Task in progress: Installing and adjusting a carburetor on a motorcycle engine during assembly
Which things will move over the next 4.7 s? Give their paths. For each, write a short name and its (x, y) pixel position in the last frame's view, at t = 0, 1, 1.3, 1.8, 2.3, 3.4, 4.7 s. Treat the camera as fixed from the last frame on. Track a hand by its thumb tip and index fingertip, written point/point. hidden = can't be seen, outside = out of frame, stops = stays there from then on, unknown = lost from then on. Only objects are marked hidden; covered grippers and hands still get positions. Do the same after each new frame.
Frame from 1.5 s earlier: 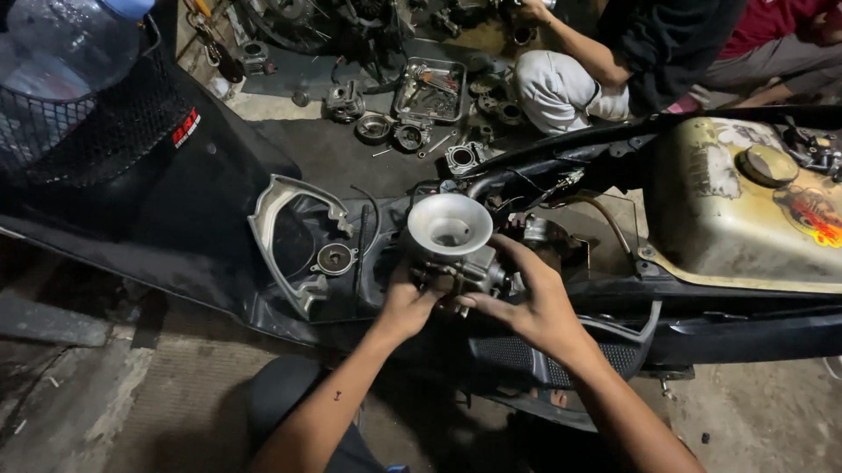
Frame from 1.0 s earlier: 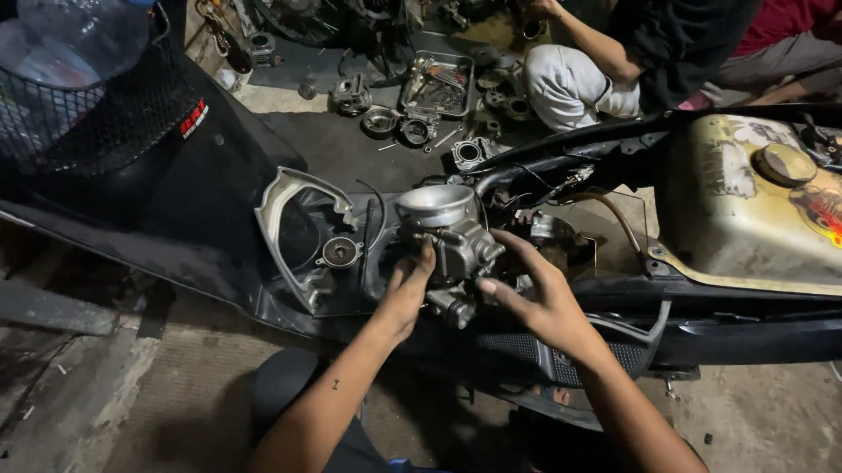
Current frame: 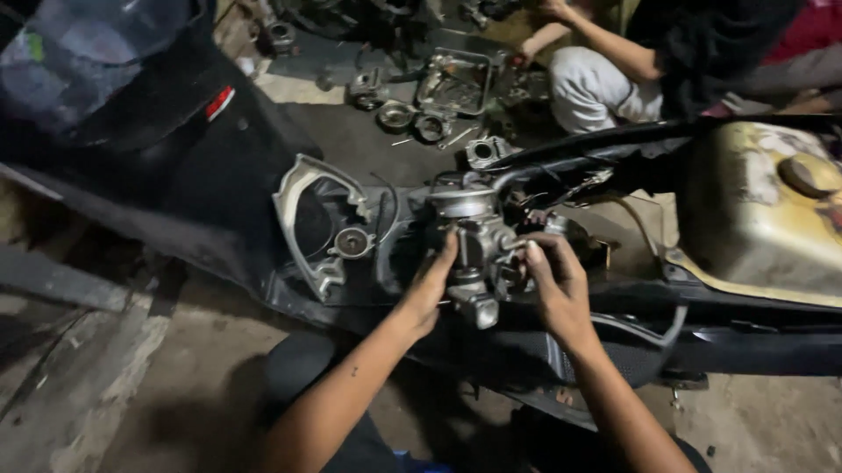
silver carburetor with flared intake: (472, 251) (388, 224) (394, 243) (408, 279) (376, 265) (366, 265) (378, 267)
left hand: (455, 227)/(460, 227) (357, 235)/(362, 242) (377, 245)/(374, 244) (428, 313)/(419, 301) (389, 294)/(378, 280) (386, 281)/(371, 279) (394, 286)/(362, 275)
right hand: (532, 246)/(518, 241) (405, 273)/(419, 223) (426, 283)/(433, 244) (434, 317)/(452, 281) (405, 312)/(410, 287) (363, 300)/(378, 284) (375, 312)/(392, 293)

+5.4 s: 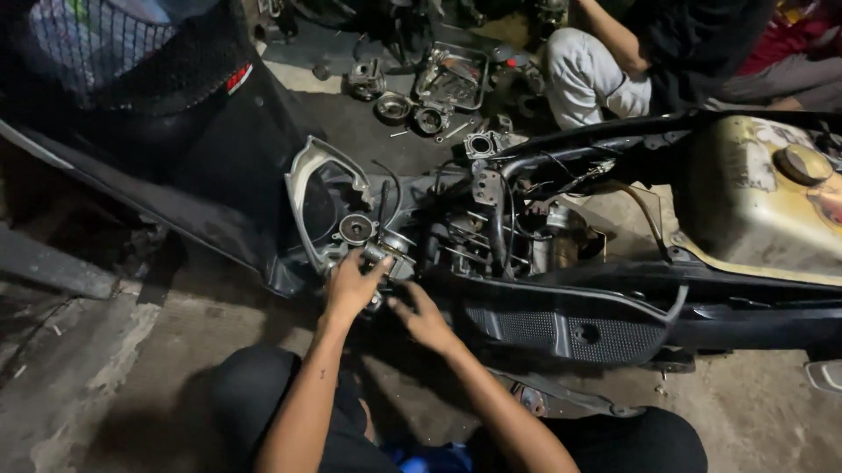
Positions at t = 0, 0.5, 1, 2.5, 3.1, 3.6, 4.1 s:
left hand: (391, 259)/(367, 254) (385, 241)/(384, 254) (405, 243)/(403, 251) (452, 255)/(441, 250) (455, 256)/(443, 252) (462, 255)/(446, 254) (468, 248)/(462, 246)
right hand: (388, 301)/(395, 283) (380, 291)/(381, 260) (472, 270)/(474, 224) (470, 237)/(478, 223) (471, 238)/(479, 223) (517, 194)/(516, 202) (527, 140)/(539, 127)

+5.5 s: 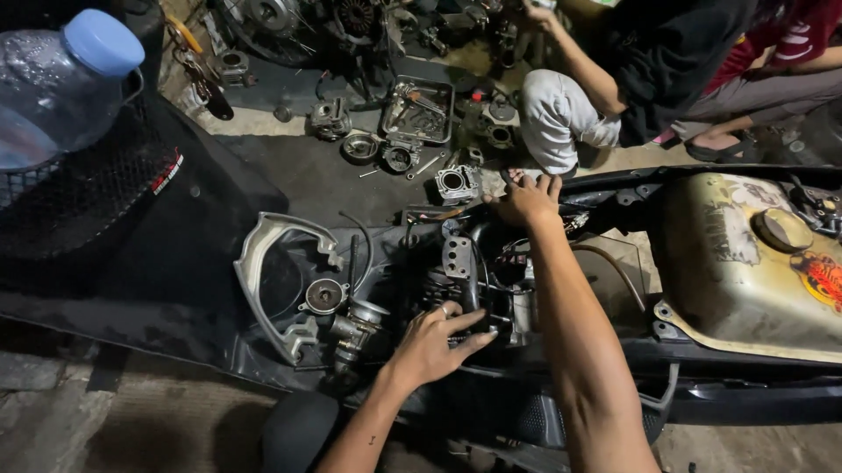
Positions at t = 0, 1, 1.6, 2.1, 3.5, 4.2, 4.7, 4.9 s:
dark cloth rag: hidden (537, 78) (539, 69) (443, 170) (377, 357) (399, 325) (408, 330) (390, 357)
left hand: (488, 339)/(481, 315) (486, 331)/(479, 311) (477, 337)/(472, 310) (402, 308)/(396, 287) (347, 312)/(353, 278) (342, 326)/(387, 281) (378, 334)/(397, 292) (385, 323)/(377, 289)
right hand: (487, 197)/(511, 181) (507, 137)/(532, 115) (522, 95)/(525, 87) (464, 149)/(499, 141) (416, 360)/(416, 339) (390, 344)/(390, 330) (417, 272)/(413, 266) (395, 292)/(390, 301)

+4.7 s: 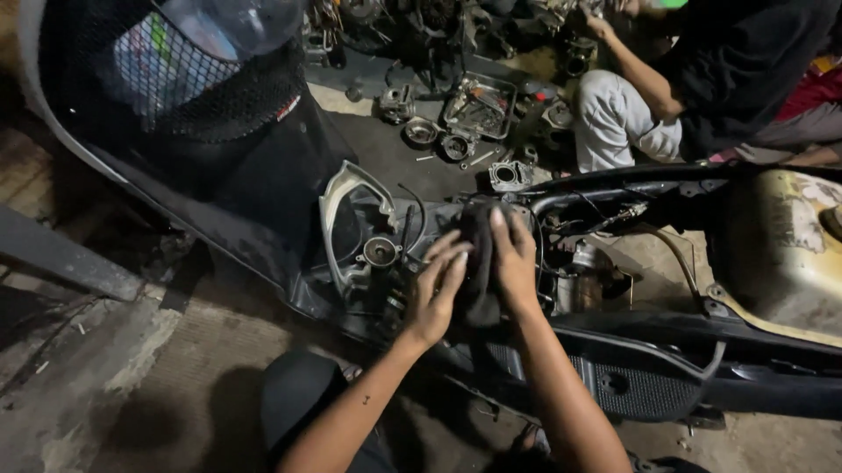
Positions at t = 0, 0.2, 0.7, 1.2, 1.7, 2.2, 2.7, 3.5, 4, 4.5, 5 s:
silver carburetor with flared intake: (400, 302) (400, 302) (400, 302) (400, 302) (400, 302) (400, 302) (408, 278) (401, 263) (421, 260) (429, 262) (435, 261)
dark cloth rag: (478, 263) (460, 283) (469, 283) (449, 291) (450, 286) (453, 273) (483, 273) (502, 281) (470, 279) (466, 288) (479, 292)
left hand: (455, 258)/(469, 233) (460, 253)/(452, 228) (440, 248)/(438, 241) (446, 248)/(449, 246) (442, 252)/(442, 245) (428, 241)/(424, 228) (400, 277)/(389, 284) (382, 234)/(376, 255) (400, 240)/(414, 256) (405, 252)/(403, 250) (413, 240)/(399, 261)
right hand: (493, 214)/(485, 213) (472, 228)/(464, 238) (473, 241)/(464, 242) (458, 261)/(462, 238) (462, 251)/(460, 251) (452, 271)/(456, 260) (480, 275)/(484, 263) (503, 276)/(506, 265) (469, 273)/(483, 237) (486, 251)/(475, 262) (497, 244)/(492, 235)

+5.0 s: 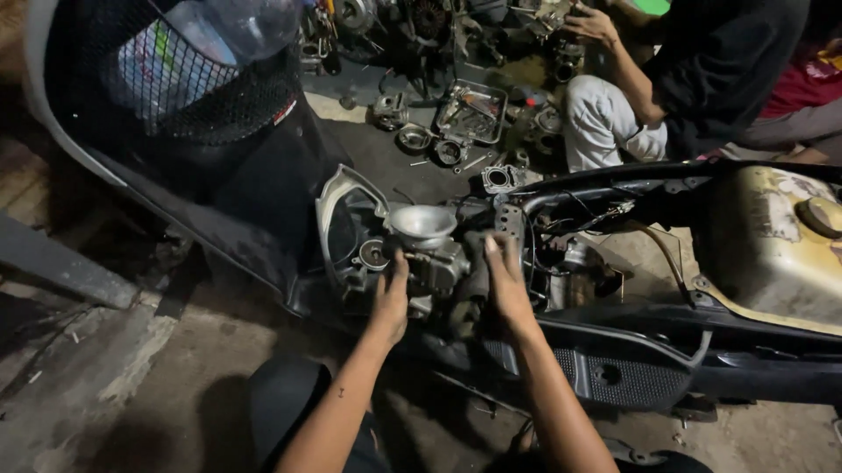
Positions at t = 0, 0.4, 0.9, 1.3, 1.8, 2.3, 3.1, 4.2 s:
dark cloth rag: (474, 286) (470, 276) (475, 304) (470, 269) (483, 312) (470, 291) (471, 295) (477, 258)
left hand: (408, 236)/(395, 258) (408, 219)/(406, 252) (411, 246)/(403, 255) (400, 233)/(401, 246) (421, 247)/(402, 262) (402, 245)/(404, 250) (410, 243)/(411, 251) (405, 238)/(419, 253)
right hand: (490, 239)/(485, 232) (479, 249)/(469, 238) (485, 247)/(476, 271) (482, 243)/(471, 247) (485, 248)/(473, 274) (485, 248)/(474, 265) (488, 248)/(474, 268) (473, 240)/(490, 229)

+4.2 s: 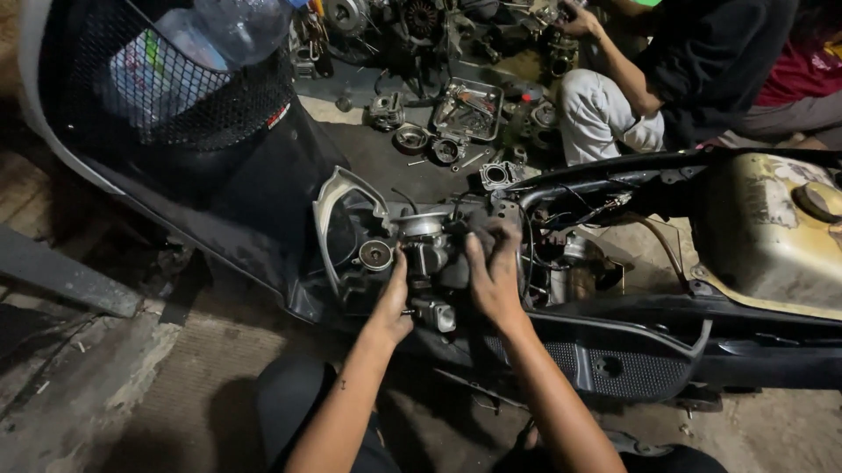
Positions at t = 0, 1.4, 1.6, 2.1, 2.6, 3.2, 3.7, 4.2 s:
silver carburetor with flared intake: (426, 263) (417, 256) (415, 259) (421, 263) (422, 258) (433, 265) (431, 263) (443, 260)
dark cloth rag: (471, 256) (487, 256) (491, 257) (474, 267) (459, 281) (465, 309) (465, 291) (478, 301)
left hand: (399, 238)/(414, 253) (389, 240)/(415, 251) (385, 240)/(411, 249) (394, 246)/(423, 252) (395, 242)/(411, 243) (446, 283)/(434, 257) (435, 249)/(417, 253) (460, 280)/(444, 256)
right hand: (466, 238)/(483, 226) (511, 231)/(503, 232) (512, 227)/(505, 228) (492, 237)/(469, 227) (458, 253)/(452, 235) (479, 255)/(467, 243) (459, 258)/(460, 245) (485, 253)/(481, 281)

